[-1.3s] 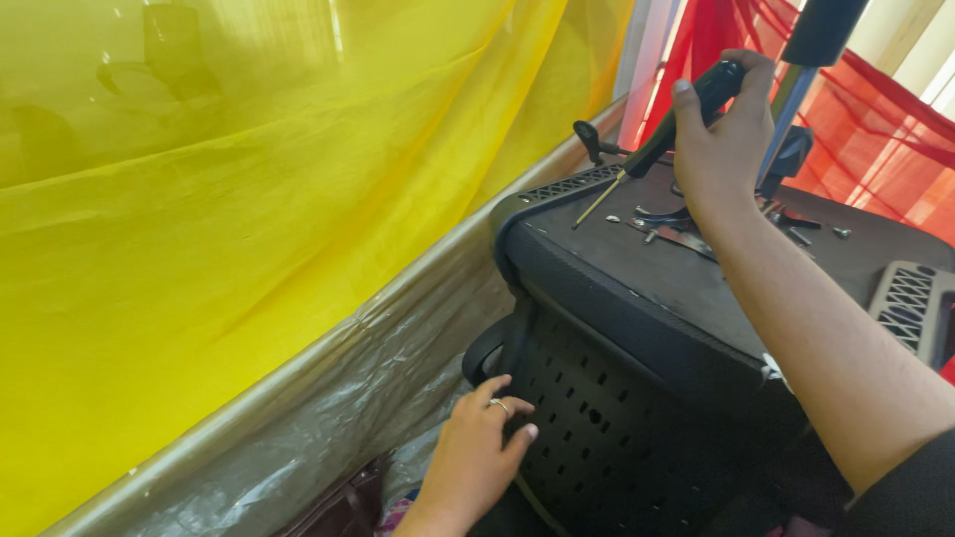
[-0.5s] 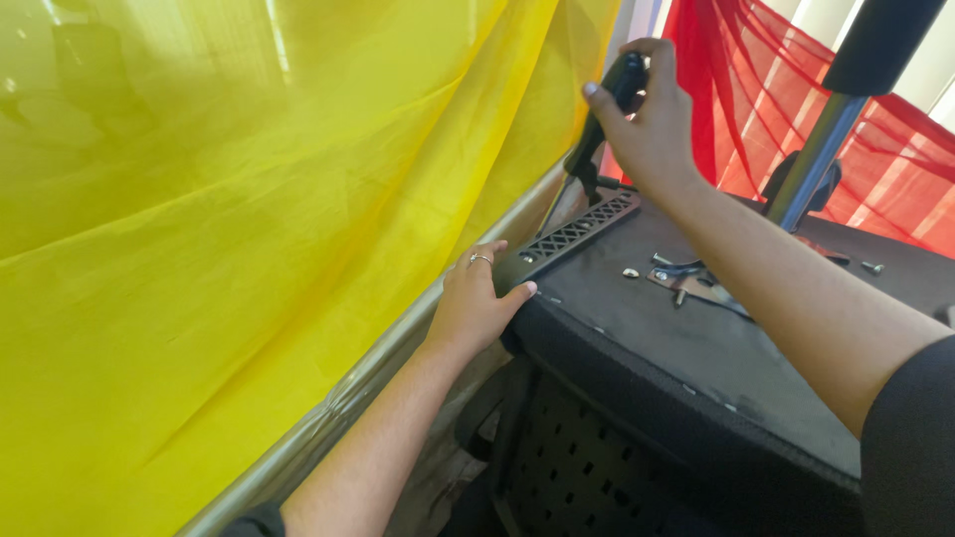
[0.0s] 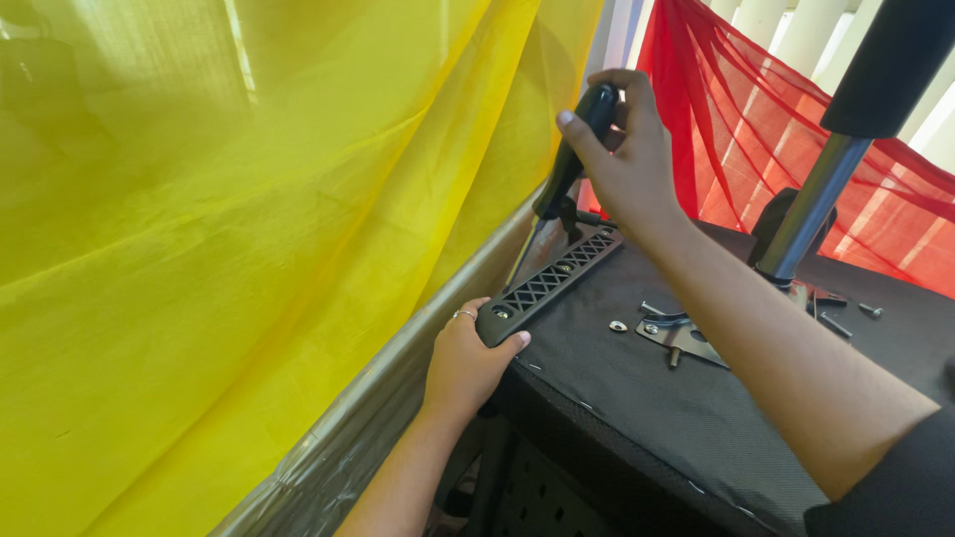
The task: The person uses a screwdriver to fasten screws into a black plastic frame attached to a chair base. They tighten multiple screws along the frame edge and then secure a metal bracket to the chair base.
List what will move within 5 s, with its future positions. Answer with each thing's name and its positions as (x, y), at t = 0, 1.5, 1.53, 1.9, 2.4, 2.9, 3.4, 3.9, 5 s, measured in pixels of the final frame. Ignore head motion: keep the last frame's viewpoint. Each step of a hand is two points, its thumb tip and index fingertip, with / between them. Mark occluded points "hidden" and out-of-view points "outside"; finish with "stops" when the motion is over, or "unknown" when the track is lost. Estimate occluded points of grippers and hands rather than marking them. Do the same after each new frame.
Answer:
black-handled screwdriver: (569, 160) (512, 175) (512, 174) (496, 187) (506, 178) (492, 177) (491, 180) (490, 176) (485, 171)
left hand: (523, 336)/(485, 302) (510, 259)/(515, 253) (510, 259)/(515, 254) (503, 266)/(509, 268) (496, 261)/(510, 271) (500, 262)/(509, 259) (503, 259)/(516, 265) (495, 260)/(502, 252) (489, 259)/(504, 257)
right hand: (564, 120)/(593, 85) (506, 190)/(522, 71) (508, 195)/(527, 69) (501, 226)/(491, 164) (481, 217)/(495, 148) (460, 220)/(491, 180) (476, 220)/(488, 186) (492, 202)/(481, 162) (476, 215)/(482, 172)

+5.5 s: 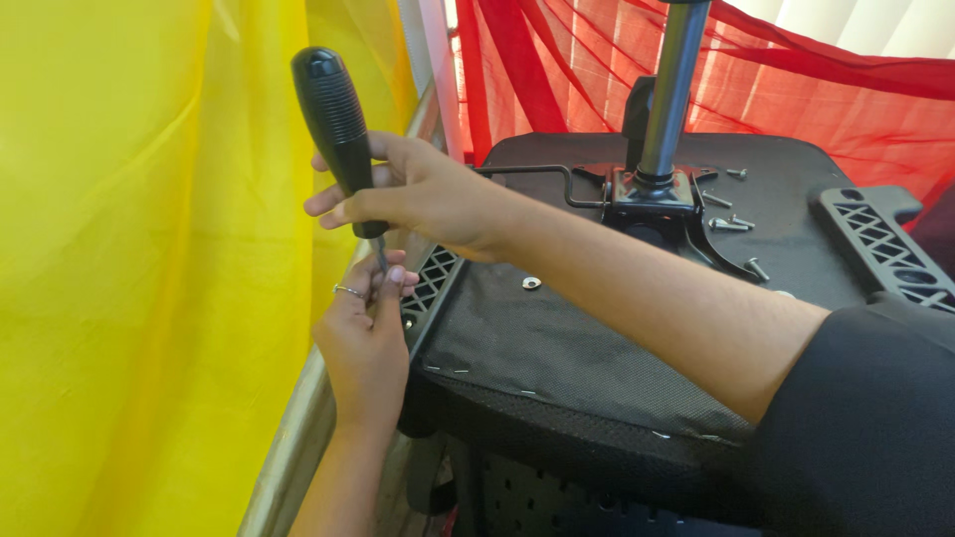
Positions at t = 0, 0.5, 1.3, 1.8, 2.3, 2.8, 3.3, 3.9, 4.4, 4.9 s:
black-handled screwdriver: (352, 169) (373, 170) (368, 164) (371, 167) (355, 170) (359, 170) (366, 170) (378, 176) (362, 169) (339, 182)
left hand: (396, 269)/(400, 257) (395, 273)/(412, 258) (392, 270)/(403, 252) (389, 267)/(406, 255) (385, 267)/(404, 251) (393, 268)/(405, 251) (393, 269)/(388, 242) (401, 272)/(400, 247) (392, 268)/(399, 246) (395, 265)/(400, 258)
right hand: (344, 216)/(327, 164) (350, 216)/(352, 163) (363, 207)/(347, 157) (357, 204)/(356, 164) (370, 210)/(341, 161) (347, 212)/(342, 155) (348, 215)/(346, 175) (360, 224)/(367, 185) (357, 213)/(353, 184) (363, 224)/(334, 192)

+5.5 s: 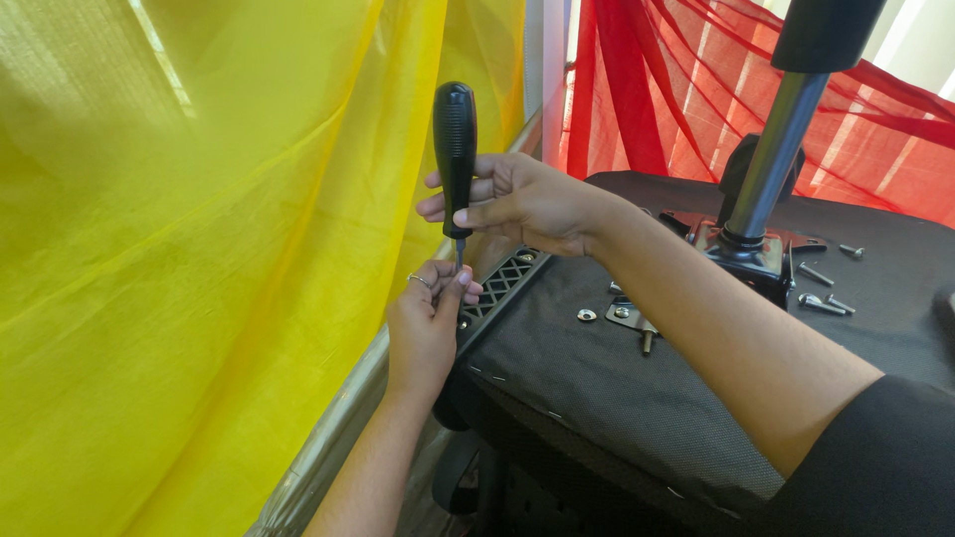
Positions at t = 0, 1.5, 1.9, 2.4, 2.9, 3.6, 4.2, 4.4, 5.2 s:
black-handled screwdriver: (457, 182) (451, 187) (459, 183) (436, 188) (439, 188) (446, 188) (447, 186) (461, 185) (460, 190)
right hand: (456, 219)/(435, 183) (430, 224)/(437, 173) (435, 223)/(453, 178) (447, 218)/(431, 173) (432, 216)/(426, 178) (437, 222)/(429, 176) (443, 221)/(427, 180) (435, 220)/(443, 184) (434, 226)/(446, 198)

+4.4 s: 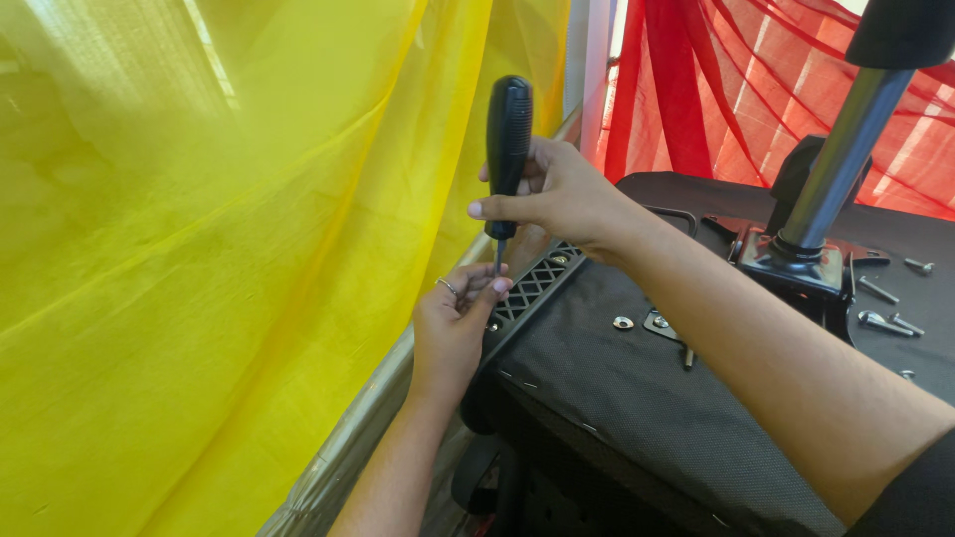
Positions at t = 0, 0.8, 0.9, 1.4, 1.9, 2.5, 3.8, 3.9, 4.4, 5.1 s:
black-handled screwdriver: (504, 179) (502, 184) (505, 184) (494, 185) (485, 187) (480, 185) (489, 179) (499, 181) (489, 182) (485, 183)
right hand: (479, 214)/(486, 178) (477, 220)/(488, 192) (485, 217)/(478, 184) (476, 229)/(475, 202) (478, 229)/(471, 204) (474, 231)/(467, 205) (483, 223)/(482, 194) (483, 222)/(484, 193) (484, 225)/(477, 197) (484, 226)/(475, 200)

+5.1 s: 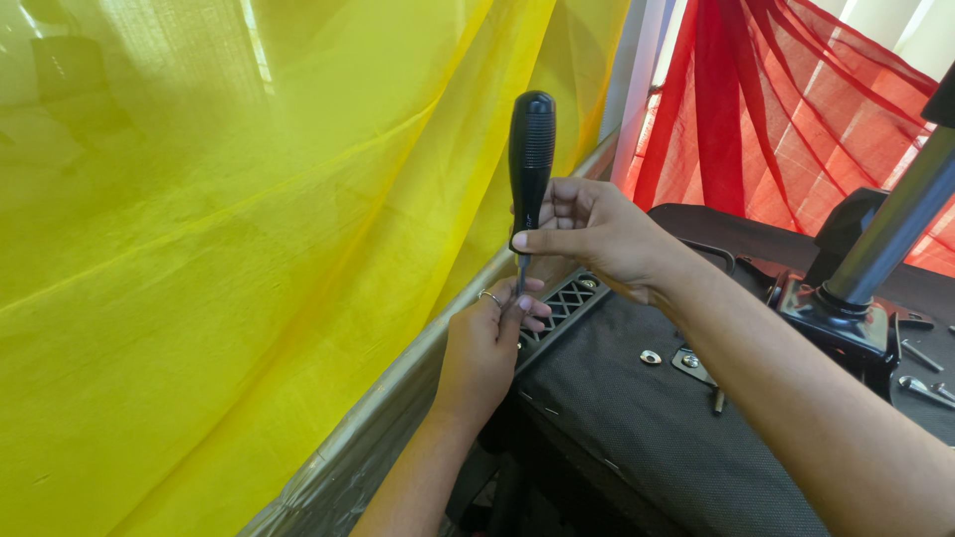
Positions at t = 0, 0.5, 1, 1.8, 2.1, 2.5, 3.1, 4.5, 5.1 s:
black-handled screwdriver: (527, 195) (533, 198) (546, 201) (541, 192) (545, 191) (533, 194) (534, 195) (548, 192) (544, 190)
right hand: (522, 240)/(514, 212) (511, 239)/(506, 208) (506, 237)/(523, 219) (511, 236)/(519, 193) (532, 228)/(511, 197) (512, 229)/(512, 207) (503, 237)/(513, 208) (516, 220)/(523, 194) (519, 227)/(525, 200)

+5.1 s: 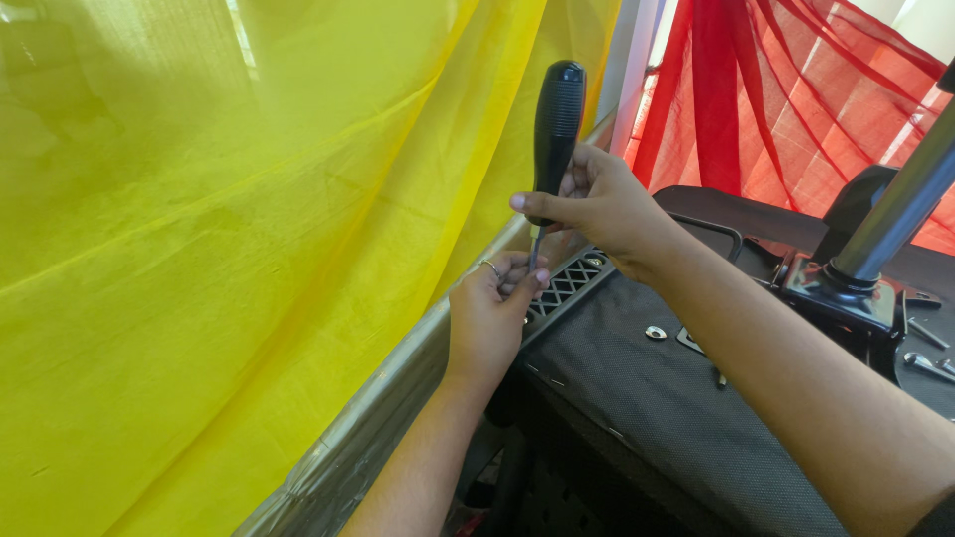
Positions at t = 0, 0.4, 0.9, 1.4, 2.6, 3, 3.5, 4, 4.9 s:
black-handled screwdriver: (548, 169) (531, 165) (538, 166) (514, 168) (555, 170) (539, 172) (529, 163) (540, 165) (520, 163)
left hand: (544, 271)/(545, 262) (531, 265)/(541, 259) (538, 265)/(541, 257) (527, 266)/(539, 257) (534, 269)/(545, 263) (534, 272)/(543, 260) (532, 270)/(530, 252) (527, 267)/(538, 252) (524, 265)/(541, 263)
right hand: (523, 206)/(529, 179) (540, 202)/(525, 174) (511, 209)/(522, 183) (524, 203)/(507, 188) (547, 199)/(524, 165) (514, 206)/(516, 183) (520, 216)/(520, 180) (519, 208)/(518, 174) (529, 188)/(522, 152)

